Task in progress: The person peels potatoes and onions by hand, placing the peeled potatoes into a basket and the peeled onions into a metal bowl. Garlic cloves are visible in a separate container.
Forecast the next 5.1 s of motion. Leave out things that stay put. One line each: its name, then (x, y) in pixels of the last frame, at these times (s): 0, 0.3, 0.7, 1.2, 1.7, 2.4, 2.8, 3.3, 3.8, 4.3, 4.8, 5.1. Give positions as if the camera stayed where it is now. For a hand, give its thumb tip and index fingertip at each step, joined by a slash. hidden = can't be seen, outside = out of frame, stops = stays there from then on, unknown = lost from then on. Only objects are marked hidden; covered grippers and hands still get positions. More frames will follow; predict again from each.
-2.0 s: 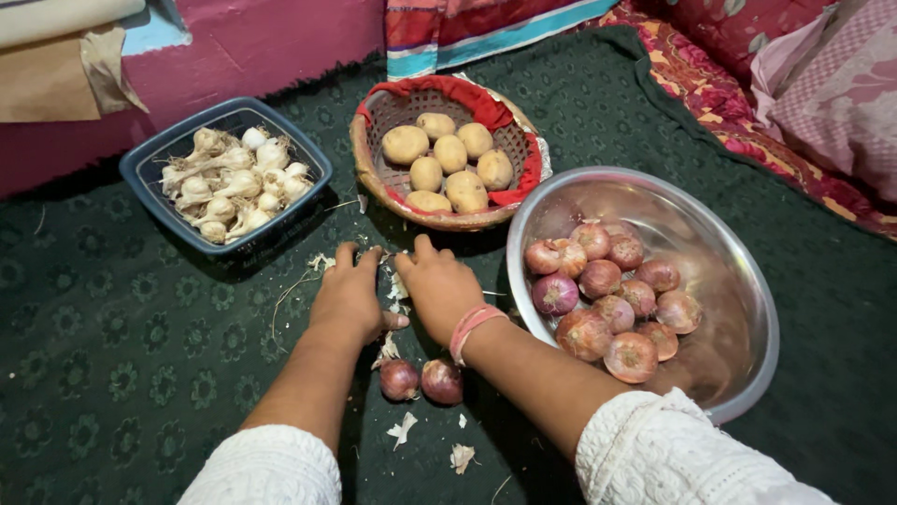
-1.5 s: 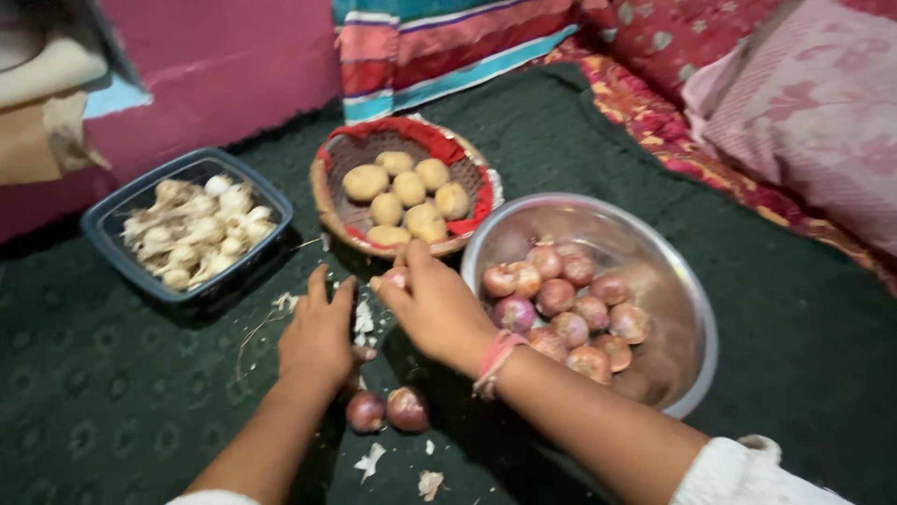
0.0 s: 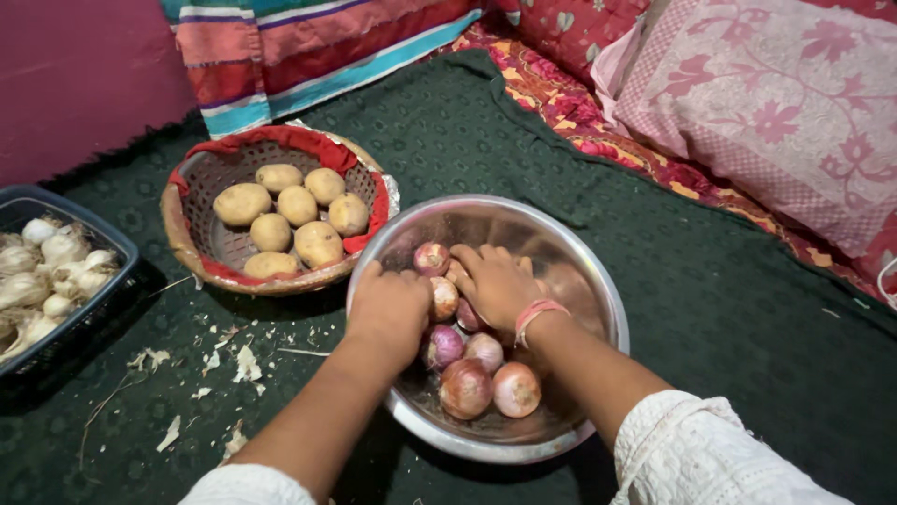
red onion: hidden hidden hidden hidden (303, 433) (304, 413) (370, 337) (414, 337) (412, 338) (400, 333) stops
red onion: (256, 456) (256, 456) (256, 456) (256, 456) (256, 456) (256, 456) (256, 456) (256, 456) (256, 456) (260, 452) (264, 447) (249, 415)
left hand: (416, 303)/(419, 300) (418, 306)/(424, 298) (409, 324)/(422, 299) (355, 369)/(350, 331) (222, 433)/(231, 413) (273, 386)/(274, 379) (394, 369)/(368, 328) (420, 368)/(409, 330) (416, 368)/(415, 329) (314, 366)/(303, 338) (268, 483)/(252, 431) (268, 432)/(231, 409)
right hand: (450, 272)/(453, 253) (469, 272)/(467, 244) (474, 308)/(477, 259) (394, 352)/(382, 318) (282, 457)/(281, 396) (284, 462)/(280, 408) (403, 381)/(398, 304) (466, 367)/(464, 325) (463, 368)/(460, 321) (454, 365)/(461, 314) (317, 482)/(294, 454) (271, 497)/(265, 423)

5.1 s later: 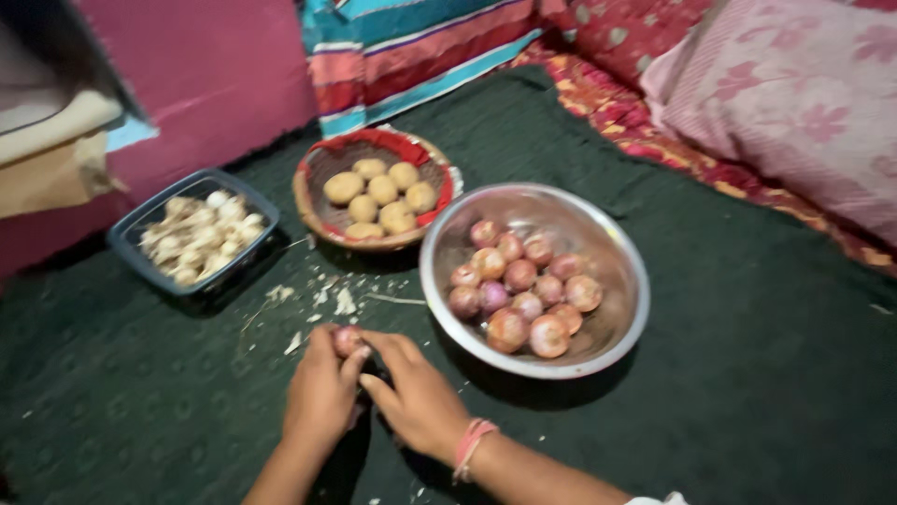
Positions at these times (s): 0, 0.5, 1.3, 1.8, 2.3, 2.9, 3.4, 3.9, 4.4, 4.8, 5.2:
round steel bowl: (534, 279) (534, 279) (539, 278) (529, 278) (514, 267) (506, 257) (518, 268) (516, 278) (517, 275) (496, 316) (494, 331)
red onion: (348, 341) (488, 273) (484, 317) (477, 318) stops
left hand: (363, 349)/(337, 332) (450, 305)/(452, 272) (450, 304)/(430, 277) (441, 303)/(416, 273) (459, 298)/(406, 240) (452, 286)/(402, 240) (464, 290)/(416, 238) (465, 294)/(412, 241) (458, 288)/(417, 240) (423, 314)/(410, 272) (354, 227)/(316, 213)
right hand: (369, 380)/(367, 331) (485, 276)/(490, 261) (484, 333)/(489, 306) (480, 328)/(496, 288) (505, 370)/(457, 312) (499, 370)/(441, 320) (508, 374)/(462, 322) (505, 371)/(465, 326) (486, 369)/(450, 311) (529, 302)/(543, 265) (589, 339)/(614, 345)

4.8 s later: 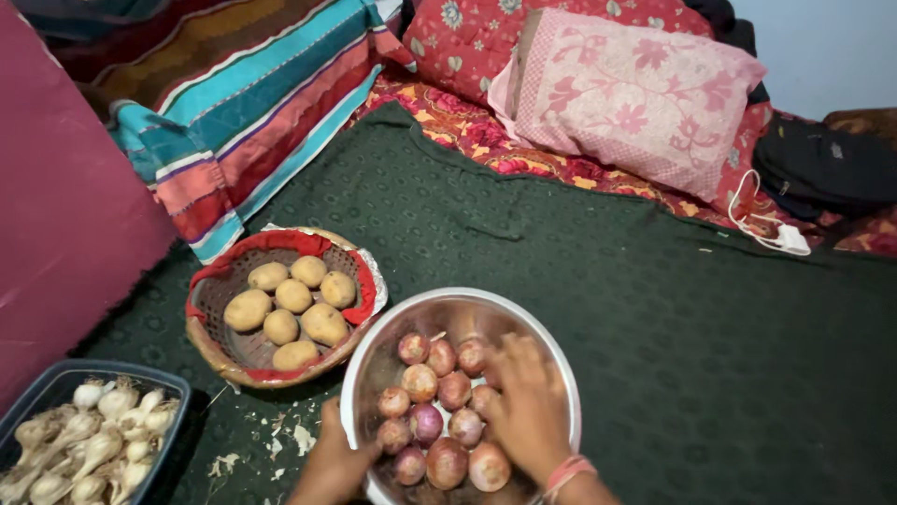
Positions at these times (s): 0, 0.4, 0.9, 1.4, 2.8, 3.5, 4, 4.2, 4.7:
round steel bowl: (460, 404) (455, 405) (514, 389) (505, 386) (450, 357) stops
wicker potato basket with red trim: (282, 307) (274, 306) (265, 306) (284, 340) (270, 328) stops
blue plastic garlic container: (90, 439) (90, 439) (90, 439) (90, 439) (71, 452) outside (300, 501) (313, 495) (316, 486)
left hand: (388, 430)/(354, 388) (268, 361)/(212, 362) (260, 362)/(210, 356) (280, 411)/(237, 396) (132, 485)/(165, 504) outside outside/(260, 471) outside/(272, 471) outside/(262, 481)
right hand: (490, 389)/(489, 347) (544, 385)/(564, 378) (596, 395)/(616, 392) (586, 392)/(608, 388) (222, 419)/(215, 383) (188, 480)/(211, 443) outside/(389, 476) outside/(394, 469) outside/(400, 461)

